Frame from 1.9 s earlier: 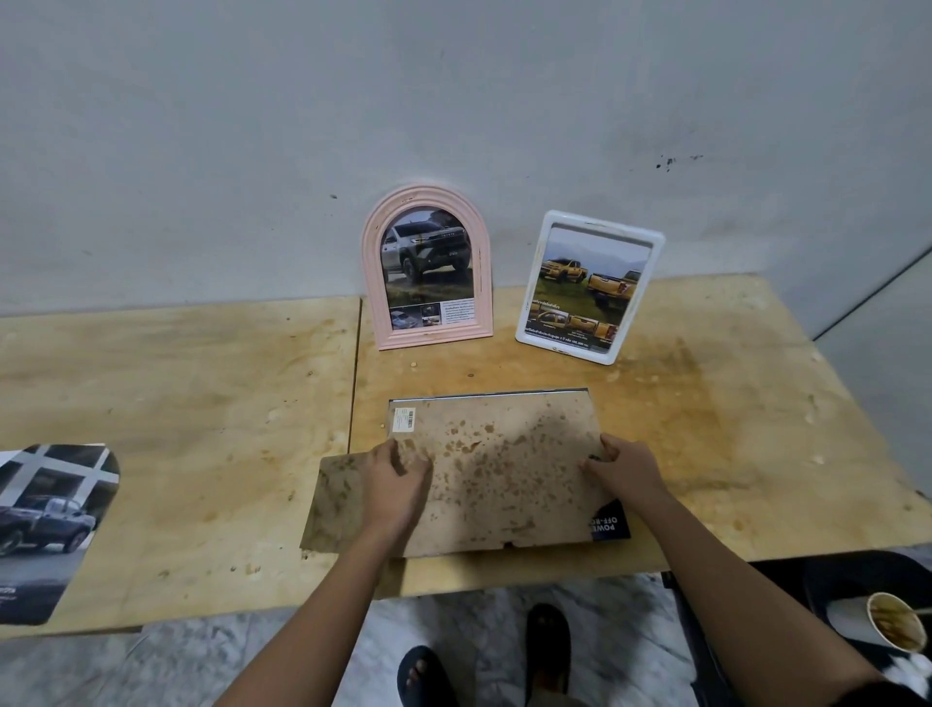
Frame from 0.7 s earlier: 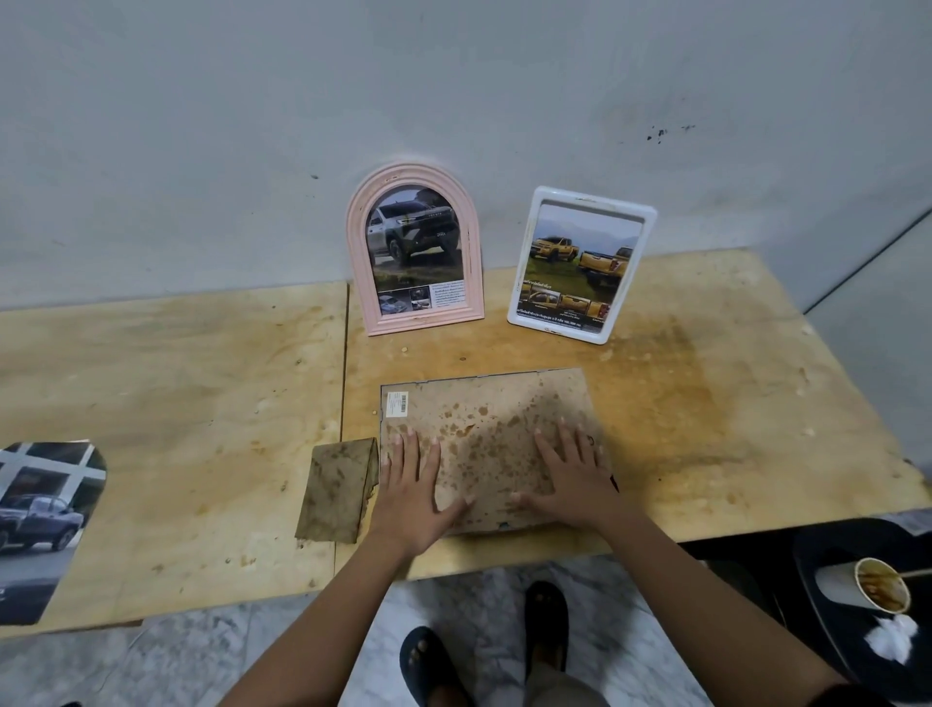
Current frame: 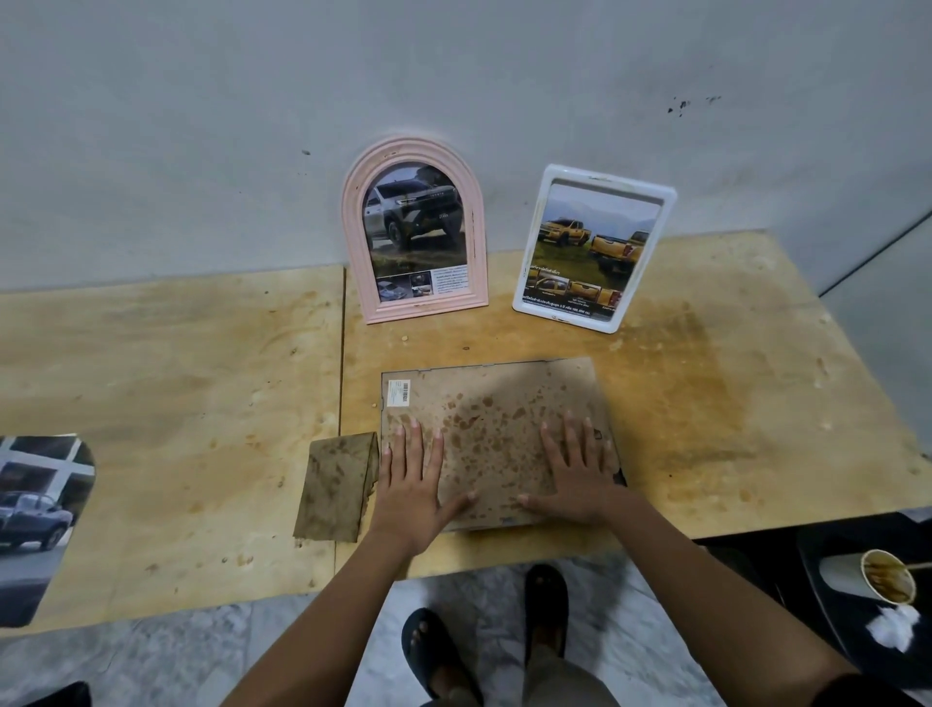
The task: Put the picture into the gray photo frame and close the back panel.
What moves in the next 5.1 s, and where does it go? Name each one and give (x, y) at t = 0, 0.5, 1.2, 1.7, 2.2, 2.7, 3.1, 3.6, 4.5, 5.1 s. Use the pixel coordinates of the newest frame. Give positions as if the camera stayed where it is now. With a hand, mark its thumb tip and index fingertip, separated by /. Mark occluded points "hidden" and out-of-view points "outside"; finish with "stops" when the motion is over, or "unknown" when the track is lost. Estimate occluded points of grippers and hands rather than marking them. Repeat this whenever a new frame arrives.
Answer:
gray photo frame with brown back panel: (497, 442) (495, 442) (491, 439) (496, 441) (499, 441) (496, 441) (495, 442) (497, 446) (518, 396) (515, 405)
left hand: (467, 485)/(427, 444) (474, 486)/(433, 433) (476, 491)/(432, 427) (474, 487)/(432, 430) (477, 488)/(434, 430) (478, 489)/(434, 429) (478, 493)/(431, 427) (432, 462)/(401, 416) (412, 394)/(395, 378) (358, 413)/(374, 399)
right hand: (514, 505)/(543, 424) (511, 505)/(543, 420) (531, 489)/(552, 389) (536, 477)/(551, 376) (545, 482)/(553, 383) (568, 505)/(551, 393) (567, 509)/(554, 404) (594, 456)/(598, 421) (648, 403)/(656, 376) (653, 398)/(639, 398)

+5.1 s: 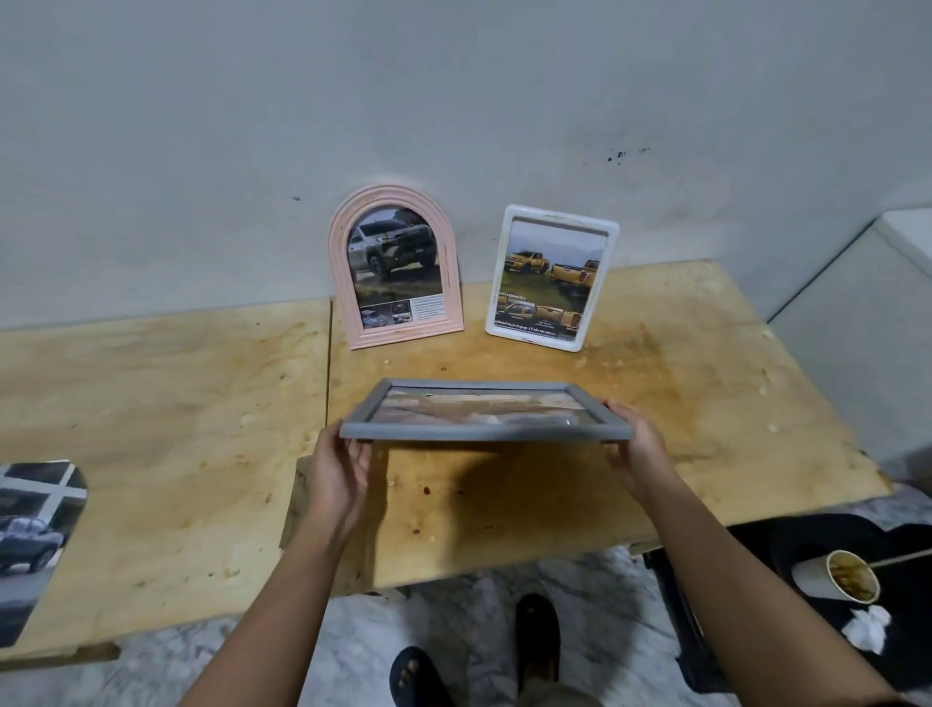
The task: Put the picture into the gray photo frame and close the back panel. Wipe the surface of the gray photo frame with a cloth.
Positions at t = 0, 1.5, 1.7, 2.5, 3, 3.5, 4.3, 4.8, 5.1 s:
gray photo frame with brown back panel: (485, 413) (491, 452) stops
brown cloth: (297, 503) (333, 483) (340, 487) (418, 402) (475, 422) (470, 403) (410, 431) (386, 388) (387, 387)
left hand: (342, 424)/(357, 411) (316, 488)/(288, 477) (329, 479)/(300, 488) (396, 372)/(399, 374) (451, 377)/(454, 387) (396, 500)/(391, 484) (393, 503)/(392, 523) (391, 496)/(382, 499) (395, 447)/(379, 446)
right hand: (608, 403)/(597, 404) (589, 491)/(602, 454) (586, 489)/(602, 454) (577, 463)/(591, 446) (479, 422)/(484, 425) (468, 377)/(465, 364) (385, 460)/(370, 450) (385, 398)/(367, 389) (390, 393)/(376, 386)

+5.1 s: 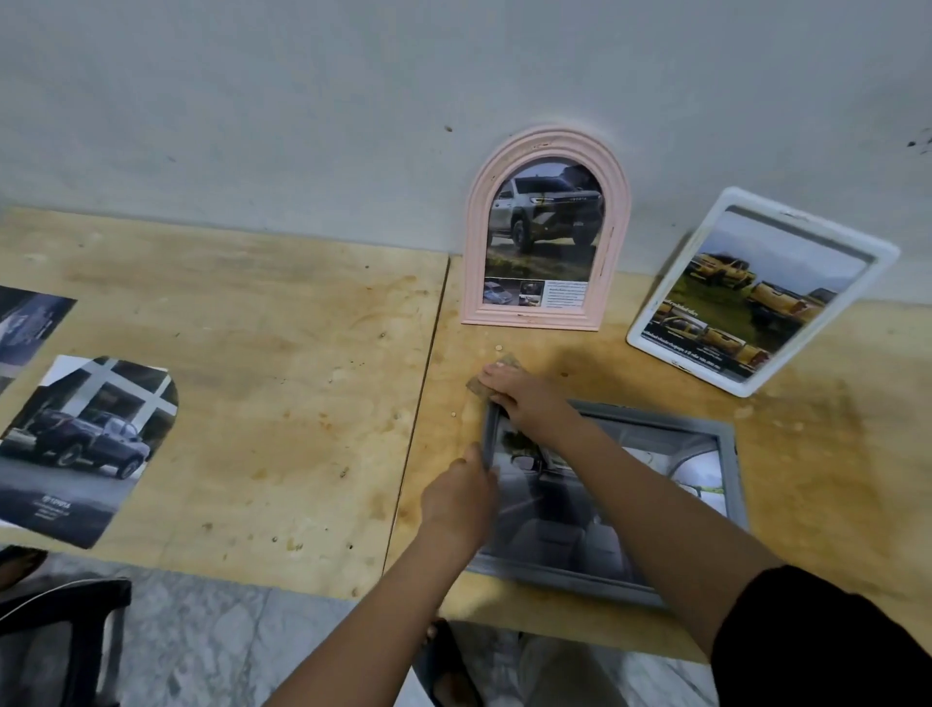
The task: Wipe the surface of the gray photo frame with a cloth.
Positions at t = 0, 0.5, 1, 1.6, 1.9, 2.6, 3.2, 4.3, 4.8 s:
gray photo frame with brown back panel: (607, 500) (609, 497) (607, 499) (607, 499) (607, 499) (595, 509) (580, 476) stops
brown cloth: (494, 378) (524, 392) (631, 413) (704, 425) (722, 429) (731, 564) (724, 493) (631, 568) (534, 573)
left hand: (494, 459)/(474, 450) (494, 450)/(480, 447) (494, 448)/(482, 450) (495, 446)/(479, 449) (495, 448)/(480, 448) (489, 456)/(474, 448) (478, 464)/(464, 463) (474, 463)/(466, 463) (472, 468)/(469, 466)
right hand: (499, 390)/(483, 374) (539, 401)/(524, 386) (641, 419)/(625, 400) (719, 436)/(703, 414) (734, 450)/(731, 423) (748, 587)/(736, 547) (746, 518)/(725, 481) (632, 598)/(621, 549) (532, 609)/(519, 567)

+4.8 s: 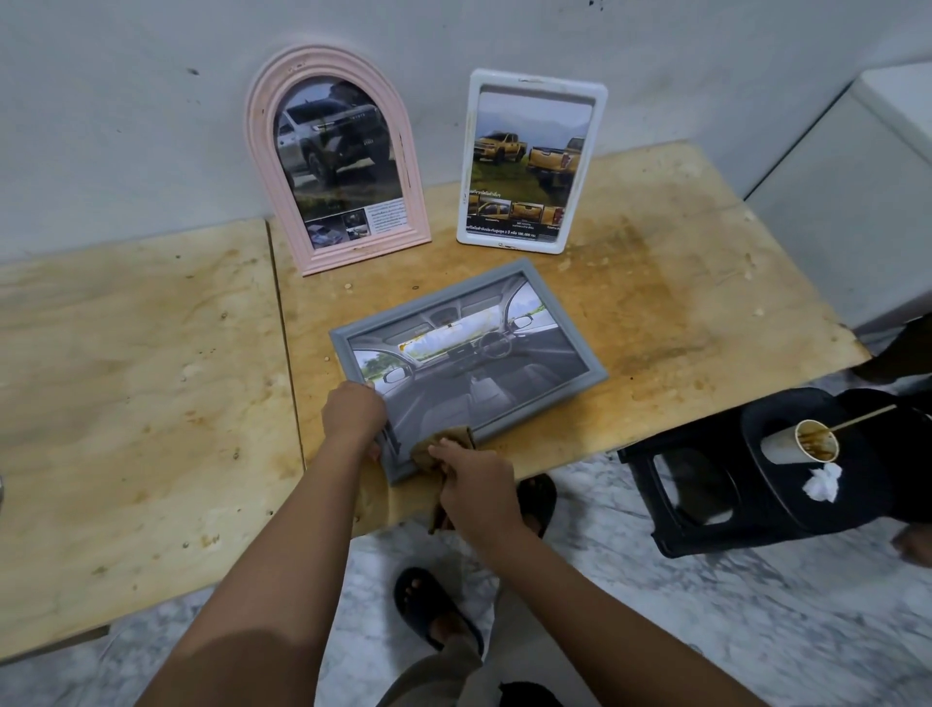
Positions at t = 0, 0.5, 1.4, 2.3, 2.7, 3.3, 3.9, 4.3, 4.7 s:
brown cloth: (443, 449) (525, 445) (440, 463) (527, 427) (557, 410) (582, 347) (507, 315) (501, 307) (464, 321)
left hand: (362, 397)/(362, 400) (364, 384)/(359, 401) (368, 407)/(344, 392) (369, 410)/(348, 396) (367, 406)/(338, 382) (365, 406)/(342, 383) (381, 387)/(338, 376) stops
right hand: (451, 477)/(428, 450) (534, 438)/(521, 431) (444, 472)/(432, 465) (482, 442)/(468, 440) (527, 420)/(510, 420) (581, 299)/(580, 314) (489, 338)/(489, 305) (474, 322)/(494, 293) (435, 342)/(449, 317)

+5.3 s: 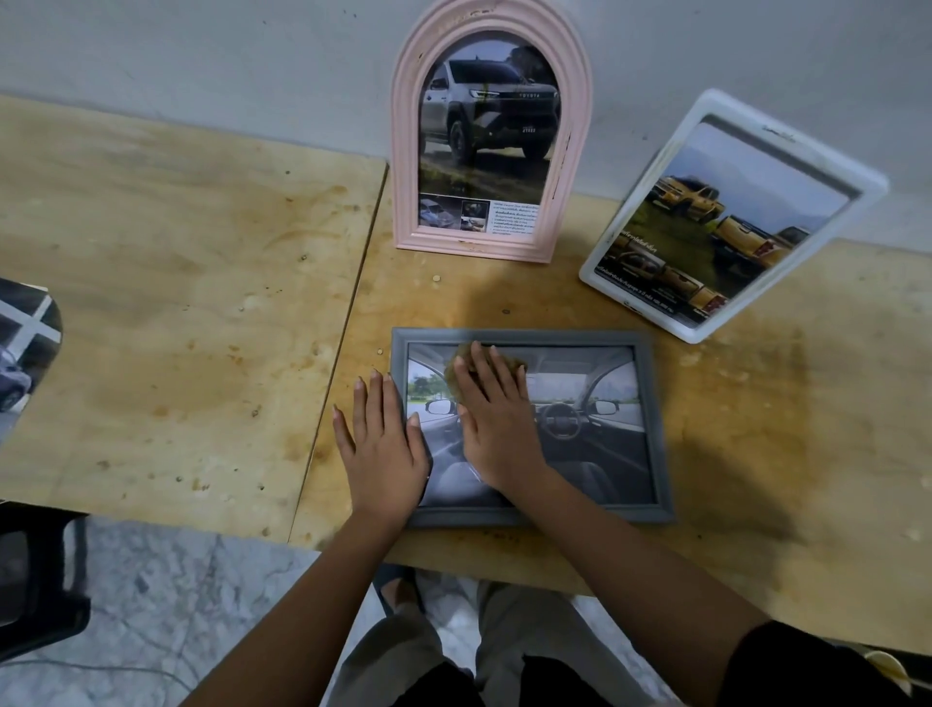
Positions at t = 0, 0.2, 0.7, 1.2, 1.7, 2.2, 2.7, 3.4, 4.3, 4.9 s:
gray photo frame with brown back panel: (527, 424) (526, 424) (526, 423) (523, 425) (518, 428) (517, 430) (516, 432) (459, 393) (202, 145) (224, 113)
brown cloth: (478, 373) (466, 378) (468, 402) (506, 438) (602, 475) (737, 452) (731, 486) stops
left hand: (408, 415)/(382, 378) (410, 415)/(381, 377) (410, 416)/(382, 376) (411, 419)/(384, 380) (409, 423)/(383, 383) (408, 421)/(383, 380) (388, 414)/(372, 384) (316, 411)/(318, 377) (26, 128)/(17, 98) (67, 95)/(61, 62)
right hand: (463, 405)/(459, 363) (465, 410)/(444, 373) (478, 428)/(448, 414) (516, 467)/(487, 447) (622, 465)/(596, 476) (789, 475)/(770, 453) (659, 448)/(667, 425) (579, 381)/(587, 372) (321, 171)/(332, 158) (337, 143)/(361, 122)

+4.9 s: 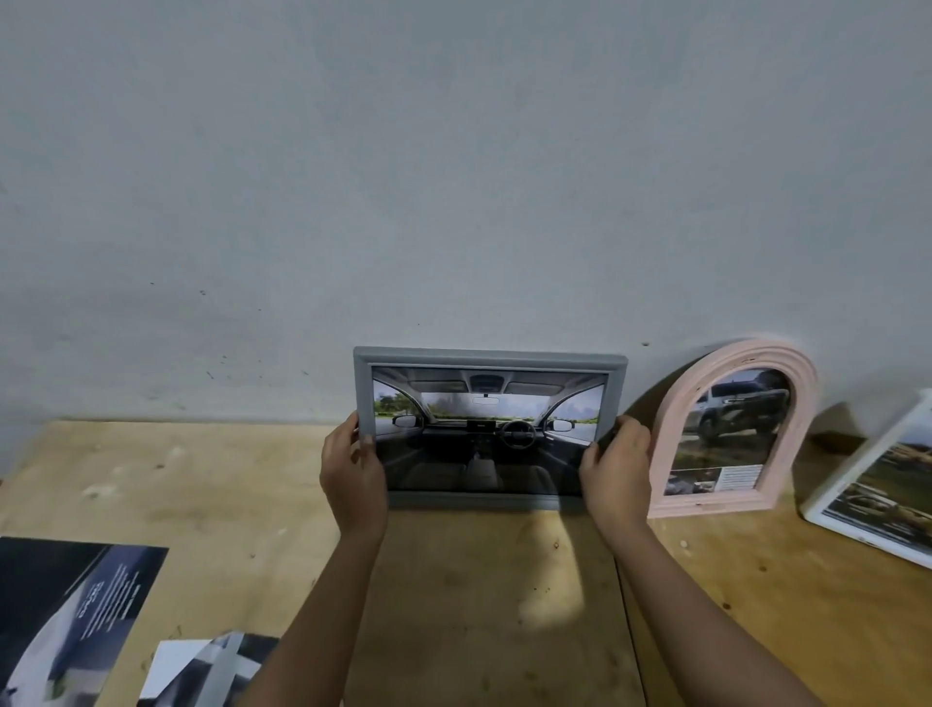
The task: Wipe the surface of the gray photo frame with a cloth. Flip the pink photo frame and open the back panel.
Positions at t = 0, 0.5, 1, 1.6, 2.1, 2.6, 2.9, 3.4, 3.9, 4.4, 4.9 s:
pink arched photo frame: (730, 430) (730, 430) (730, 430) (727, 433) (790, 485) (851, 633) outside outside (819, 702) outside outside
left hand: (362, 442)/(356, 414) (362, 437)/(345, 415) (596, 397)/(598, 380) (663, 442)/(644, 431) (698, 479)/(697, 469) (737, 559)/(750, 559) (746, 617)/(764, 617) (734, 621)/(749, 605) (727, 619)/(730, 598) (728, 706)/(710, 670) outside
right hand: (599, 445)/(616, 425) (590, 453)/(605, 420) (781, 447)/(790, 420) (788, 479)/(773, 464) (874, 554)/(871, 539) outside outside outside outside outside outside

